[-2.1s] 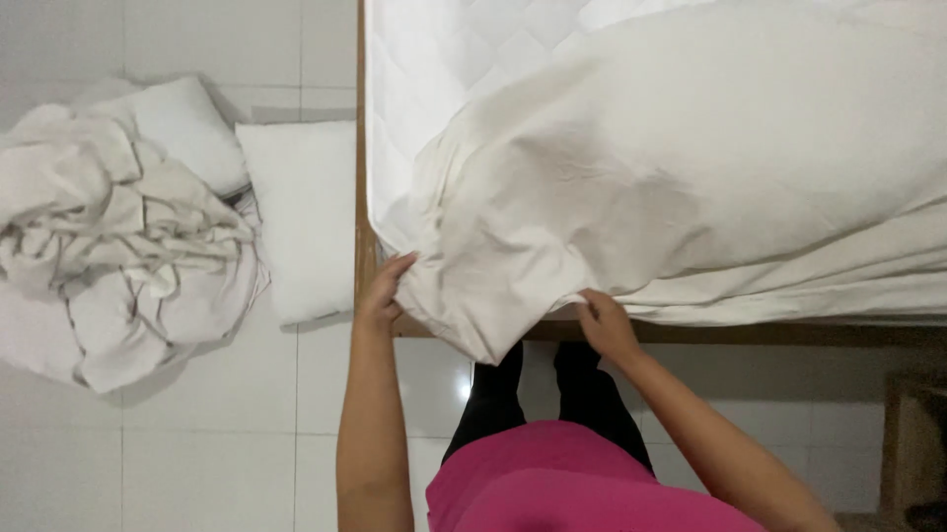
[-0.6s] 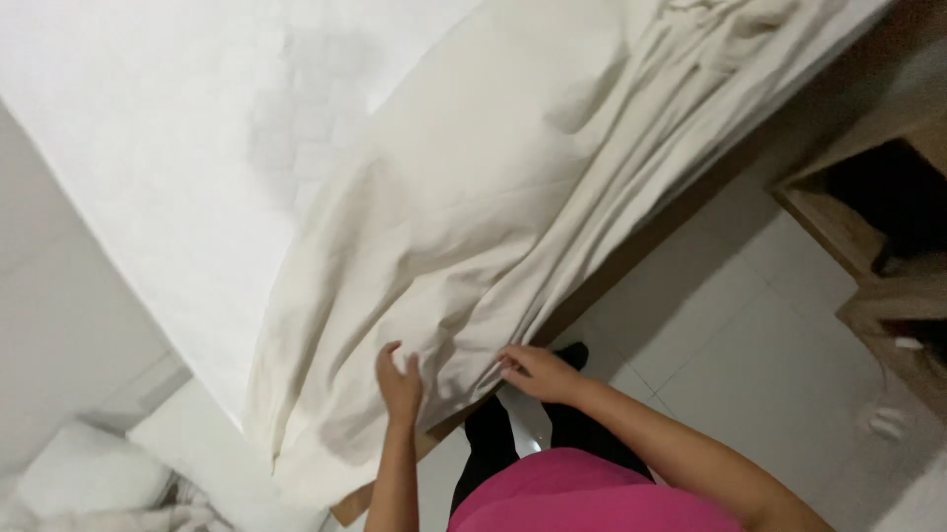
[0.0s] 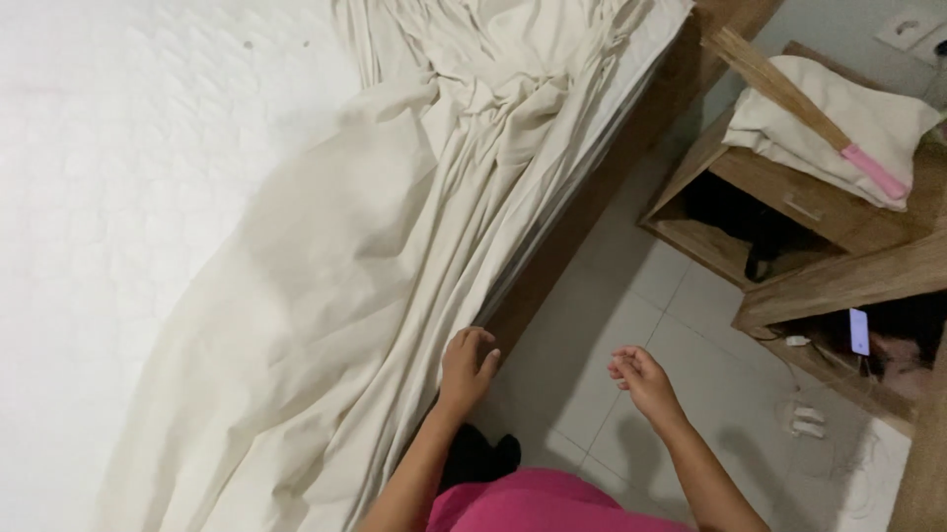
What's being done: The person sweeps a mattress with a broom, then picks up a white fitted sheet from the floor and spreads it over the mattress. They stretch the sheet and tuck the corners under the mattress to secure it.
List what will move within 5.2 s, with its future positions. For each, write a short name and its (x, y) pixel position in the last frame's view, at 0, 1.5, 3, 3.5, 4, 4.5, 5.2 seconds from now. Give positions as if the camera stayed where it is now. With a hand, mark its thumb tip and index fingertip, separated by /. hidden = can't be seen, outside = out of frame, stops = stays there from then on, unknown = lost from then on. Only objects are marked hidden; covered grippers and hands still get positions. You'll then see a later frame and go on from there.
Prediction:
white fitted sheet: (392, 222) (431, 28) outside outside outside outside (526, 17)
left hand: (493, 352)/(487, 340) (561, 77)/(547, 59) outside outside outside outside outside
right hand: (619, 359)/(612, 357) (571, 40)/(573, 47) outside (616, 32)/(616, 37) (602, 9)/(597, 19) (595, 7)/(592, 15) outside

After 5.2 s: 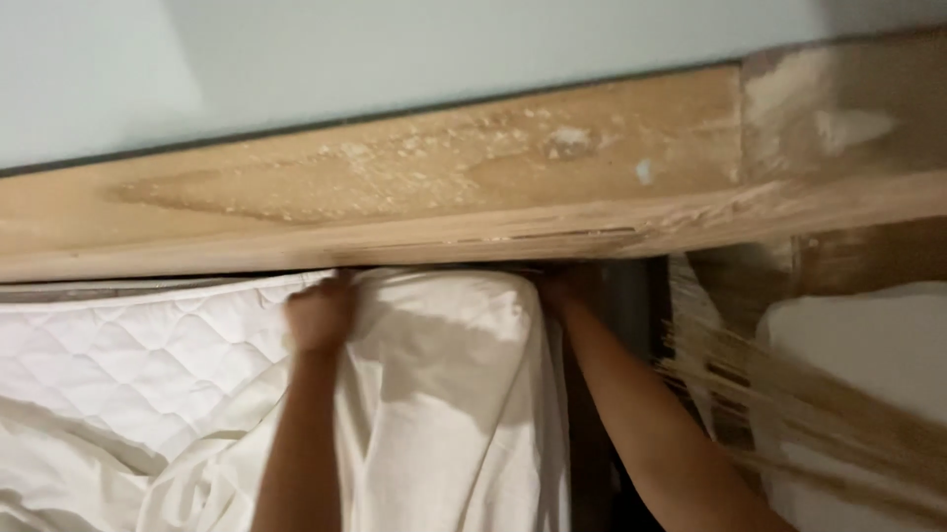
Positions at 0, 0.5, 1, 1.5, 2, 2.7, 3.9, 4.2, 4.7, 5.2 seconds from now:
white fitted sheet: (385, 443) (359, 408) (367, 397) (345, 420) (247, 500) (285, 413) (285, 413) (285, 413) outside outside
left hand: (358, 283)/(346, 278) (496, 328)/(466, 296) (529, 314)/(495, 273) (553, 278)/(518, 235) (481, 463)/(452, 424) outside outside outside outside outside
right hand: (509, 269)/(529, 243) (537, 255)/(562, 237) (581, 294)/(599, 287) (593, 311)/(605, 308) (574, 353)/(582, 346) outside outside outside outside outside

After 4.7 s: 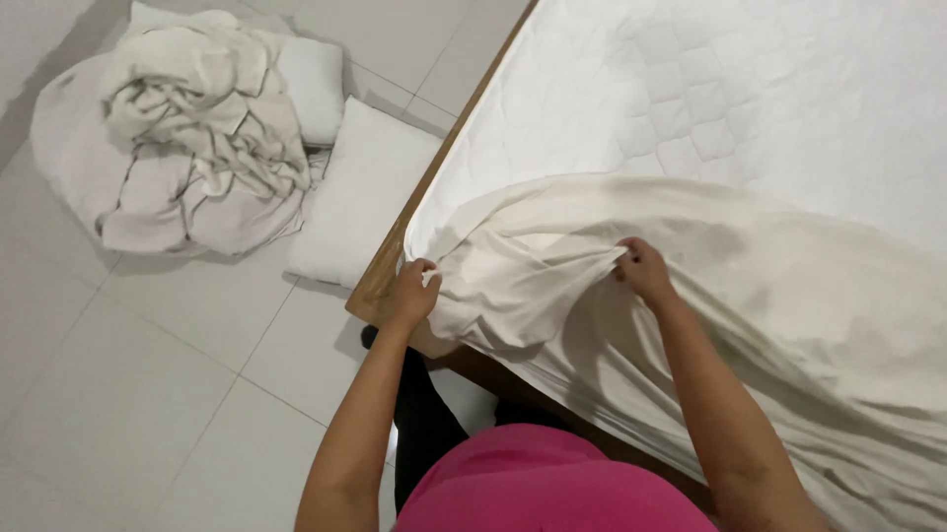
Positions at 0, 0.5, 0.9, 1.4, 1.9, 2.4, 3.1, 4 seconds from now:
white fitted sheet: (740, 318) (733, 336) (730, 384) (750, 475) (673, 392) (612, 297) (589, 185) (605, 174)
left hand: (441, 277)/(434, 267) (464, 291)/(459, 283) (441, 272)/(455, 281) (547, 291)/(565, 304) (478, 273)/(483, 286) (449, 251)/(454, 258) (431, 141)/(439, 154) (443, 171)/(448, 178)
right hand: (619, 256)/(619, 247) (540, 385)/(561, 395) (497, 362)/(489, 349) (637, 498)/(635, 463) (515, 424)/(521, 406) (469, 348)/(480, 334) (471, 244)/(476, 236) (518, 272)/(514, 270)

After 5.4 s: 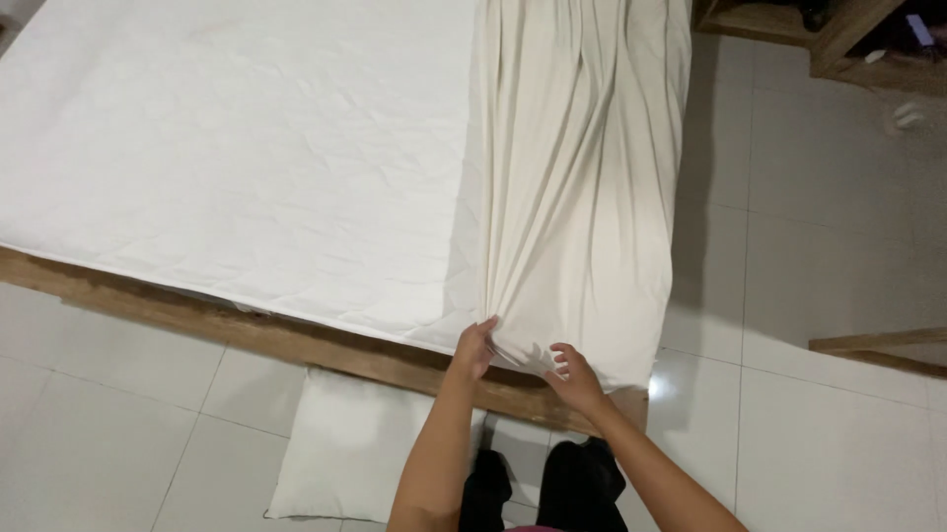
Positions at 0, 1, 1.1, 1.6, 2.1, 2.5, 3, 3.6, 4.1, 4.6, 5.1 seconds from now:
white fitted sheet: (584, 155) (560, 124) (546, 123) (510, 106) (474, 81) (447, 58) (379, 70) (361, 52) (281, 14) (300, 43) (275, 74)
left hand: (493, 318)/(497, 316) (378, 223)/(396, 223) (346, 216)/(362, 213) (281, 203)/(285, 199) (319, 192)/(344, 194) (326, 242)/(346, 254) (289, 133)/(315, 140) (262, 206)/(281, 213) (168, 128)/(208, 142) (165, 152)/(193, 156) (140, 154)/(174, 156)
right hand: (546, 371)/(552, 353) (496, 349)/(511, 329) (485, 349)/(499, 324) (455, 333)/(469, 313) (380, 269)/(397, 254) (347, 293)/(348, 281) (293, 290)/(304, 291) (319, 304)/(328, 297) (279, 250)/(292, 244) (241, 266)/(253, 259) (212, 273)/(225, 261)

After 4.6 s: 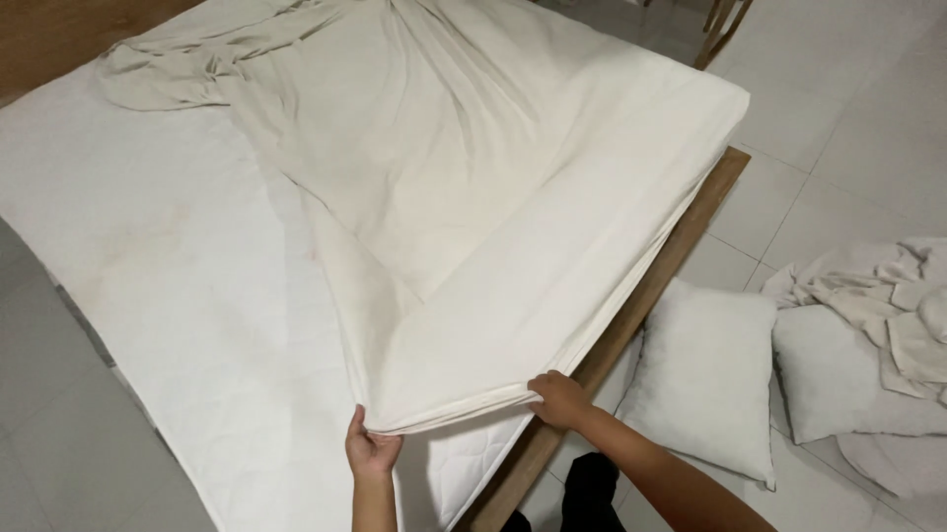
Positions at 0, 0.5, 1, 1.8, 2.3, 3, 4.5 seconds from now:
white fitted sheet: (451, 170) (488, 172) (456, 189) (458, 201) (578, 184) (658, 223) (584, 205)
left hand: (361, 403)/(377, 388) (366, 406)/(384, 384) (283, 403)/(311, 360) (372, 444)/(406, 412) (415, 321)/(440, 300) (532, 330)/(554, 337) (523, 354)/(522, 351)
right hand: (530, 401)/(527, 387) (532, 419)/(525, 402) (536, 372)/(533, 356) (511, 448)/(514, 438) (574, 426)/(584, 418) (733, 418)/(728, 407) (589, 354)/(578, 357)

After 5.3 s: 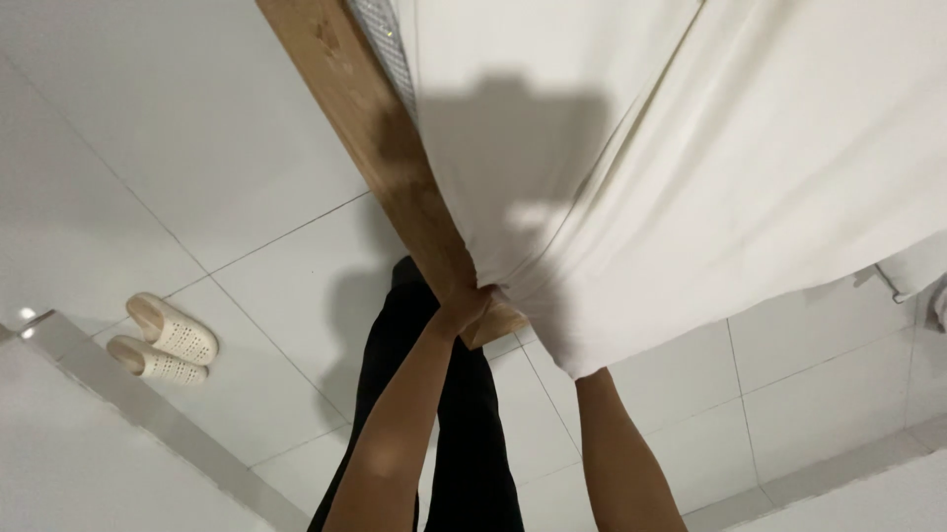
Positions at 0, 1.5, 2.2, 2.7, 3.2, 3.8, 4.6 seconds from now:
white fitted sheet: (666, 140) (624, 68) (596, 32) (477, 2) (425, 24) outside outside
left hand: (500, 279)/(489, 250) (442, 263)/(445, 267) (420, 209)/(443, 212) (393, 204)/(418, 207) (263, 138)/(298, 143) (258, 113)/(283, 117) (77, 60)/(133, 77)
right hand: (574, 291)/(566, 279) (556, 361)/(570, 343) (412, 311)/(454, 276) (410, 284)/(412, 264) (358, 310)/(369, 291) (226, 216)/(237, 204) (134, 164)/(142, 133)

